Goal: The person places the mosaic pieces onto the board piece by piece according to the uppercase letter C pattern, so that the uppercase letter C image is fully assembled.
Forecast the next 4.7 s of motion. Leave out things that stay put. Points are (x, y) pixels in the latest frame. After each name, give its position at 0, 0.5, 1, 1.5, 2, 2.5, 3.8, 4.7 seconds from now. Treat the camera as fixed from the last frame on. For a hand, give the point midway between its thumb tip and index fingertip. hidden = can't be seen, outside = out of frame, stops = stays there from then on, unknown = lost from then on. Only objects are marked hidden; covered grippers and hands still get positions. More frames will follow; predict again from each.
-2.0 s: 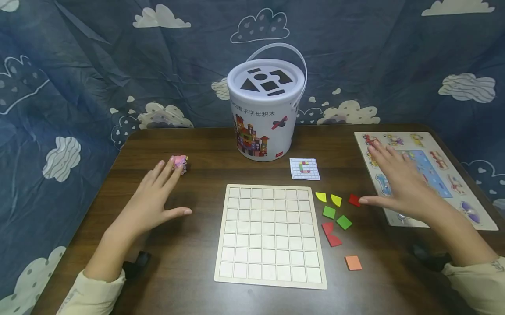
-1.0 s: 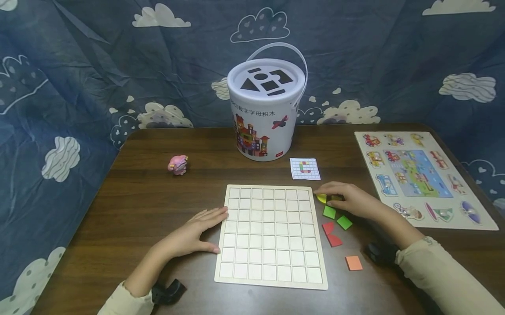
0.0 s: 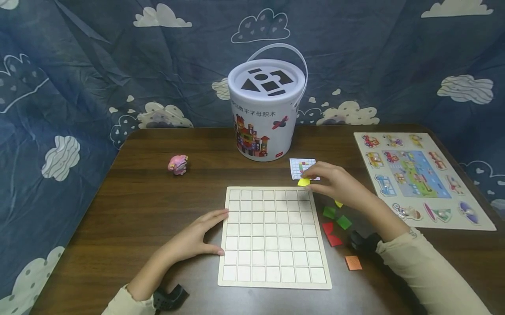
yellow quarter-circle tile: (304, 182) (260, 198) (259, 206) stops
red square tile: (354, 201) (354, 201) (354, 201) (354, 201) hidden hidden (320, 189) (272, 205)
right hand: (310, 184) (267, 199) (264, 206) (265, 207) (298, 188) (346, 193) (324, 190) (277, 205)

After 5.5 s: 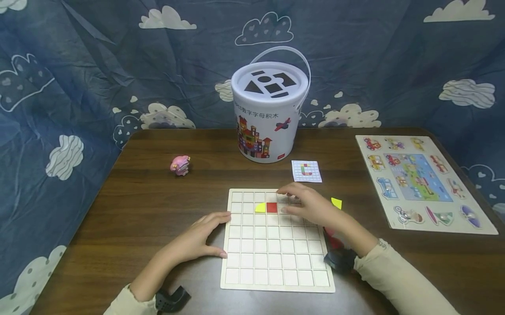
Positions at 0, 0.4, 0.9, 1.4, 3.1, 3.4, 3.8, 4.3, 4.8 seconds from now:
yellow quarter-circle tile: (337, 203) (337, 203) (337, 205) (337, 203) (282, 207) stops
right hand: (287, 201) (326, 195) (342, 203) (342, 203) (287, 206) (288, 207) (315, 196) (335, 210) (336, 210)

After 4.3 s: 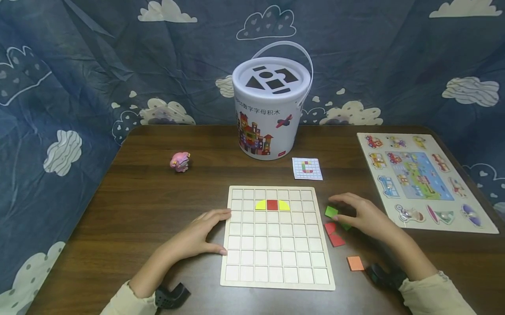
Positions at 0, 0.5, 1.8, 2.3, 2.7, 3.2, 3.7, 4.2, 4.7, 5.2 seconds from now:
green square tile: (331, 212) (330, 208) (264, 217) stops
green square tile: (346, 226) (346, 226) (346, 226) (346, 226) (346, 226) (346, 226) (346, 226) (346, 227) (327, 215) (278, 228)
right hand: (336, 208) (337, 208) (271, 217) (269, 215) (269, 217) (306, 205) (342, 217) (350, 226) (330, 217) (283, 230)

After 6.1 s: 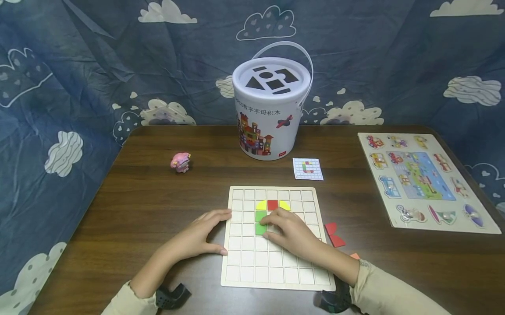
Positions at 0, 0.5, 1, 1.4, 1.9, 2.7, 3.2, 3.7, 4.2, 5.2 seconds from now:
red quarter-circle tile: (338, 242) (338, 242) (338, 242) (338, 242) (330, 236) (280, 242) (266, 241) stops
right hand: (269, 229) (281, 226) (330, 225) (338, 238) (333, 235) (286, 241) (268, 239) (266, 241) (273, 239) (349, 252)

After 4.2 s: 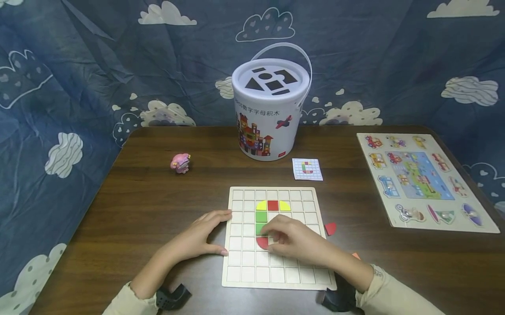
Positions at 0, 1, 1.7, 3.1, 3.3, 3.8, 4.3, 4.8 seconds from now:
orange square tile: (356, 255) (356, 255) (346, 252) (275, 243) stops
right hand: (273, 239) (349, 252) (346, 250) (282, 242) (283, 242) (316, 227) (333, 227) (331, 223)

